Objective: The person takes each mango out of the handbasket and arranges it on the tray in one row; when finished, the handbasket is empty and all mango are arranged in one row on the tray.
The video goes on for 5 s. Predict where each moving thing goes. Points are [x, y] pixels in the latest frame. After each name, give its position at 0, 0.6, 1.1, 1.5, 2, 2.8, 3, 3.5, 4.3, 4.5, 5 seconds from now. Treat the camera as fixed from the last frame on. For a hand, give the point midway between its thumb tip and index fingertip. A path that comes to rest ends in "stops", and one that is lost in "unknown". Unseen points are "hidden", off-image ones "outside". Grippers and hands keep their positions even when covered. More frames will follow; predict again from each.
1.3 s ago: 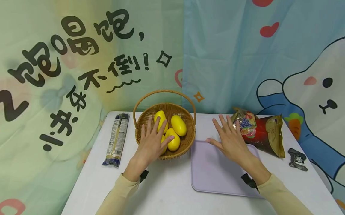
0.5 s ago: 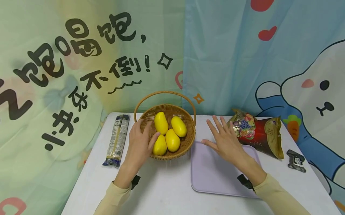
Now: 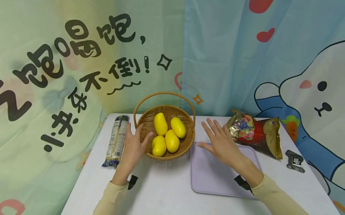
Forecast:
yellow mango: [178, 127] [178, 127] [178, 127] [178, 127] [177, 127] [177, 128] [177, 128] [177, 128] [175, 129] [176, 129] [190, 133]
right hand: [204, 133] [193, 134] [179, 130] [176, 128] [175, 123] [180, 126] [180, 126] [179, 126] [177, 129] [179, 129] [192, 134]

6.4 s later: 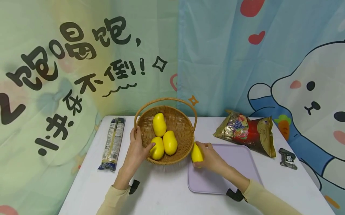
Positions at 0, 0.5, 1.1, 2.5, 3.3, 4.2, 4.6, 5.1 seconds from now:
yellow mango: [170, 143] [170, 143] [170, 143] [170, 143] [169, 144] [170, 144] [172, 139] [177, 135]
right hand: [198, 151] [197, 151] [200, 149] [170, 123] [169, 139] [170, 139] [172, 135] [177, 130]

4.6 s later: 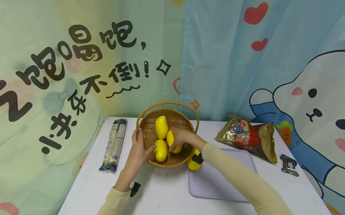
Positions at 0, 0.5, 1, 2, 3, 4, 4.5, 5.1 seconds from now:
yellow mango: [174, 142] [179, 138] [194, 139] [214, 153] [214, 157] [212, 153] stops
right hand: [174, 137] [179, 133] [192, 135] [213, 150] [212, 153] [222, 142] [224, 129] [195, 132]

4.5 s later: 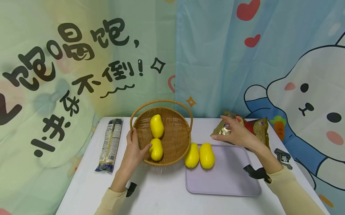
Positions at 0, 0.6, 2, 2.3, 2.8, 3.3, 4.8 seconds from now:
yellow mango: [156, 149] [156, 149] [155, 149] [156, 149] [156, 149] [161, 147] [218, 135]
right hand: [219, 126] [190, 130] [159, 146] [158, 147] [158, 146] [162, 143] [216, 132]

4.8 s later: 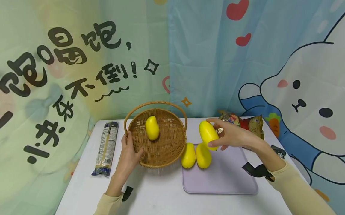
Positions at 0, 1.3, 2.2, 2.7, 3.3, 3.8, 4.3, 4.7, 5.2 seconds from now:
yellow mango: [209, 135] [217, 154] [212, 153] stops
right hand: [210, 131] [219, 151] [225, 138] [218, 128] [187, 128] [163, 125] [156, 126] [154, 127] [153, 128]

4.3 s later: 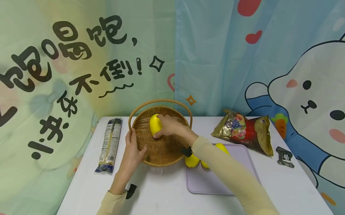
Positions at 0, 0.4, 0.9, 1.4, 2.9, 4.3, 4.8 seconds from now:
yellow mango: [156, 125] [154, 124] [153, 126] [152, 129] [156, 126] [221, 137] [239, 149]
right hand: [160, 125] [158, 125] [157, 126] [157, 129] [159, 124] [223, 134] [239, 145]

